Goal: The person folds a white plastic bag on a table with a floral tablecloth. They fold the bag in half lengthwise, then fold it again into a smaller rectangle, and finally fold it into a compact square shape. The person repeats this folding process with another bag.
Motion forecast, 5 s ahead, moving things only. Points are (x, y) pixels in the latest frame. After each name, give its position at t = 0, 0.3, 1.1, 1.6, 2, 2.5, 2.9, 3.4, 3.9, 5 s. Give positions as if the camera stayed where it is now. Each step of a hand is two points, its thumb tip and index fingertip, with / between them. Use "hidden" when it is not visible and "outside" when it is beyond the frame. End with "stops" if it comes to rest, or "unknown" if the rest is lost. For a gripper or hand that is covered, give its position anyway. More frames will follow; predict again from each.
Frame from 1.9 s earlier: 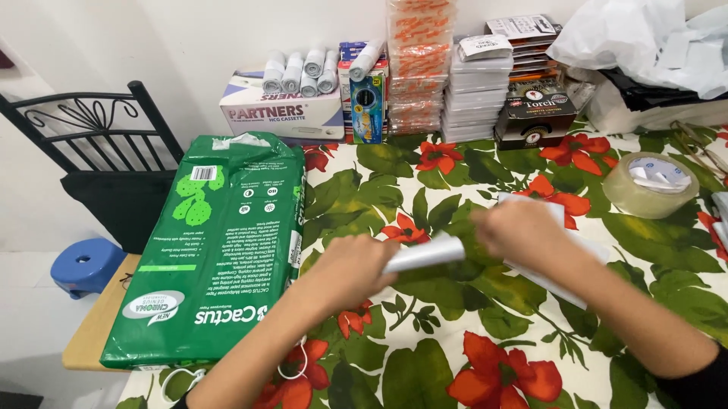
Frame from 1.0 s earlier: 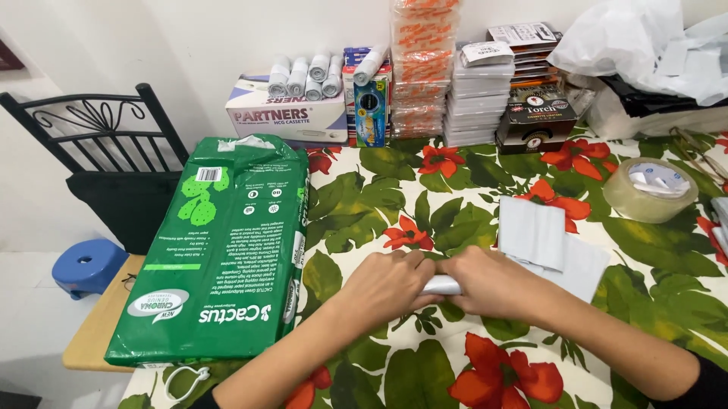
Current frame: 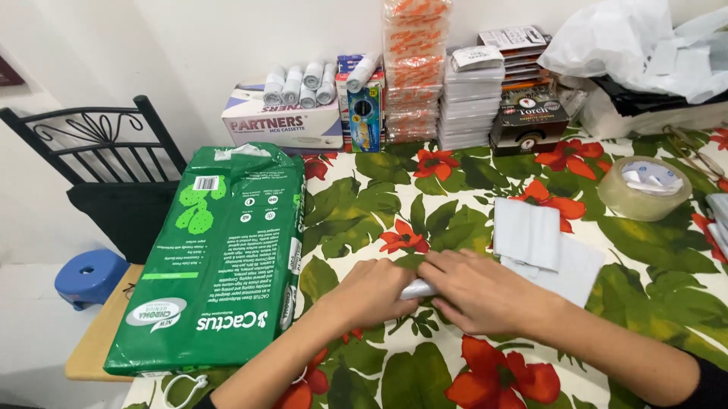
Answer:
rolled white plastic bag: (419, 290) (422, 287) (439, 274) (426, 251) (420, 264) (430, 252) (421, 267) (418, 290) (421, 299) (419, 274)
left hand: (414, 302)/(401, 297) (413, 303)/(399, 293) (414, 271)/(417, 271) (396, 273)/(390, 263) (400, 281)/(405, 268) (407, 244)/(408, 207) (415, 235)/(415, 227) (410, 250)/(418, 253) (414, 260)/(419, 262) (412, 265)/(414, 259)
right hand: (443, 302)/(419, 276) (446, 294)/(439, 276) (463, 271)/(458, 266) (485, 202)/(498, 200) (445, 273)/(438, 260) (434, 258)/(432, 266) (421, 271)/(420, 287) (435, 357)/(393, 244) (441, 368)/(395, 261) (429, 332)/(410, 217)

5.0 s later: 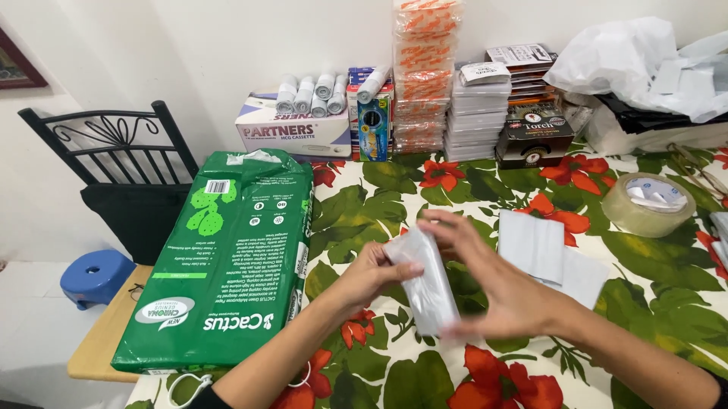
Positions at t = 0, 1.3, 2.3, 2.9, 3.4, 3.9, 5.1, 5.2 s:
rolled white plastic bag: (425, 282) (431, 283) (435, 280) (434, 267) (425, 292) (437, 277) (448, 256) (450, 256)
left hand: (419, 272)/(421, 268) (419, 263)/(421, 256) (413, 295)/(404, 278) (407, 293)/(393, 296) (417, 310)/(401, 313) (416, 262)/(420, 244) (396, 246)/(415, 234) (391, 244)/(406, 232)
right hand: (436, 337)/(419, 225) (425, 288)/(418, 279) (460, 285)/(457, 271) (471, 242)/(470, 239) (436, 303)/(432, 291) (441, 289)/(434, 280) (455, 266)/(466, 258) (456, 269)/(464, 259)

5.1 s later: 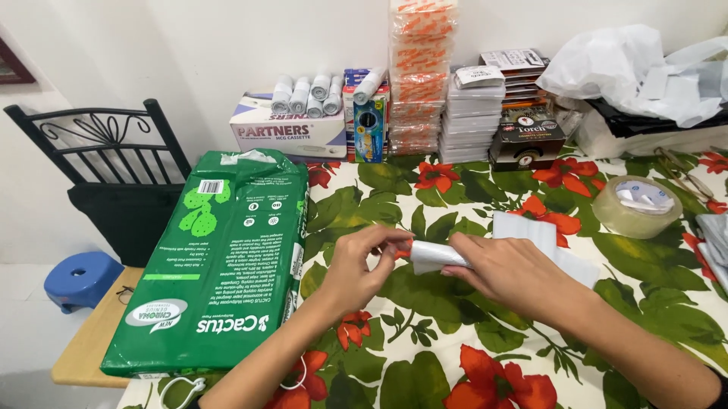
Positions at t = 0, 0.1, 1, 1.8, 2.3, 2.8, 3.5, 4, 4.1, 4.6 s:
rolled white plastic bag: (444, 258) (446, 258) (423, 284) (428, 276) (426, 268) (421, 262) (418, 269) (427, 288) (428, 290) (424, 295)
left hand: (392, 247)/(412, 235) (387, 245)/(402, 234) (410, 300)/(399, 284) (410, 288)/(405, 276) (419, 270)/(424, 257) (415, 256)/(417, 252) (417, 254)/(429, 254) (422, 268)/(431, 271) (424, 270)/(433, 270) (418, 259)/(408, 264)
right hand: (451, 268)/(462, 260) (452, 271)/(459, 261) (427, 296)/(433, 272) (445, 288)/(456, 292) (427, 294)/(431, 288) (416, 296)/(437, 306) (429, 356)/(420, 317) (426, 356)/(405, 240) (425, 356)/(406, 246) (423, 350)/(397, 251)

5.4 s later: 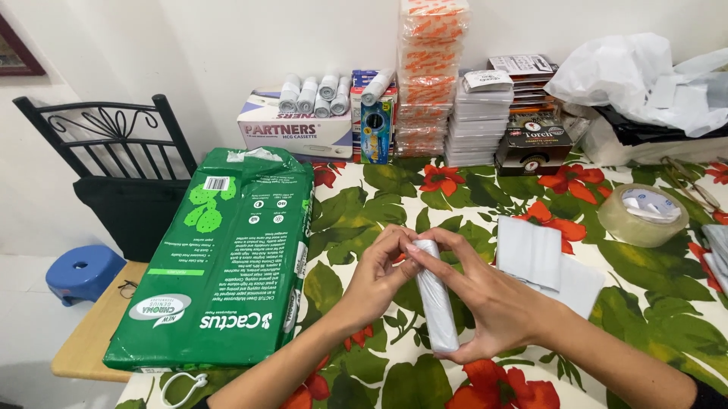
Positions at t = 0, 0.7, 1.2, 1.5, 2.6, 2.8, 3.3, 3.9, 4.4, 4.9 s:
rolled white plastic bag: (436, 297) (439, 304) (432, 264) (438, 268) (471, 309) (488, 333) (597, 371) (636, 252) (618, 258) (620, 262)
long flat white plastic bag: (529, 252) (529, 252) (529, 252) (529, 252) (529, 252) (529, 252) (529, 252) (530, 251) (491, 227) (516, 187)
left hand: (422, 257)/(417, 261) (426, 266)/(428, 254) (418, 250)/(413, 244) (422, 256)/(425, 248) (438, 298)/(458, 284) (447, 315)/(474, 303) (565, 342)/(603, 338) (601, 285)/(554, 234) (509, 193)/(511, 197) (552, 102)/(551, 103)
right hand: (430, 357)/(410, 247) (439, 373)/(440, 239) (432, 286)/(417, 263) (433, 287)/(437, 295) (447, 282)/(459, 332) (464, 298)/(477, 346) (580, 345)/(578, 385) (646, 234)/(634, 261) (626, 235)/(617, 269) (622, 233)/(616, 273)

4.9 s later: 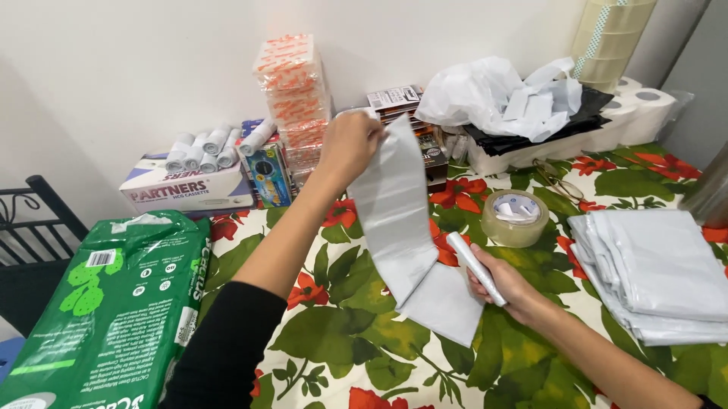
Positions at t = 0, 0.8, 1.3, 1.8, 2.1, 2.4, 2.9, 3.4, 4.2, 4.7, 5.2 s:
rolled white plastic bag: (475, 269) (406, 315) (413, 280) (327, 287) (267, 256) (275, 282) (317, 268) hidden hidden (350, 211) (328, 255)
long flat white plastic bag: (394, 210) (404, 144) (267, 136) (249, 137) (241, 140) (228, 203) (267, 236) (294, 241) (297, 264) (290, 264) (283, 326)
left hand: (380, 135)/(381, 136) (373, 13)/(370, 4) (198, 10)/outside (132, 161)/(132, 157) (81, 132)/(83, 128) (81, 81)/(86, 75) (118, 110)/(135, 102) (196, 200)/(209, 173) (268, 339)/(243, 302) (270, 357)/(267, 357) outside
right hand: (471, 242)/(475, 280) (405, 312)/(405, 317) (420, 270)/(401, 264) (338, 280)/(310, 236) (272, 250)/(280, 266) (262, 252)/(287, 300) (306, 240)/(319, 283) (317, 248)/(340, 262) (319, 196)/(328, 194) (339, 205)/(365, 202) (316, 238)/(315, 253)

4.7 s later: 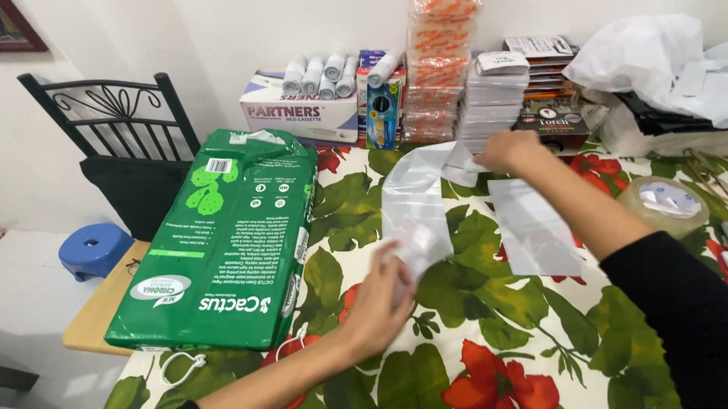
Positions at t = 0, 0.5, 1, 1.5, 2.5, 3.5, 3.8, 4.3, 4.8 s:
rolled white plastic bag: (477, 164) (458, 203) (443, 174) (438, 152) (426, 275) (430, 258) (434, 262) (438, 286) (425, 291)
long flat white plastic bag: (415, 204) (438, 263) (432, 246) (434, 237) (431, 215) stops
left hand: (412, 288)/(409, 288) (461, 380)/(457, 364) (443, 310)/(445, 259) (454, 326)/(464, 280) (426, 260)/(444, 235) (415, 266)/(411, 255) (411, 272)/(405, 268) (430, 300)/(416, 270) (421, 304)/(400, 302)
right hand: (470, 155)/(493, 157) (454, 184)/(440, 200) (442, 156)/(432, 178) (440, 138)/(444, 161) (428, 266)/(438, 274) (429, 260)/(440, 280) (431, 279)/(441, 289) (437, 309)/(443, 306) (445, 301)/(445, 291)

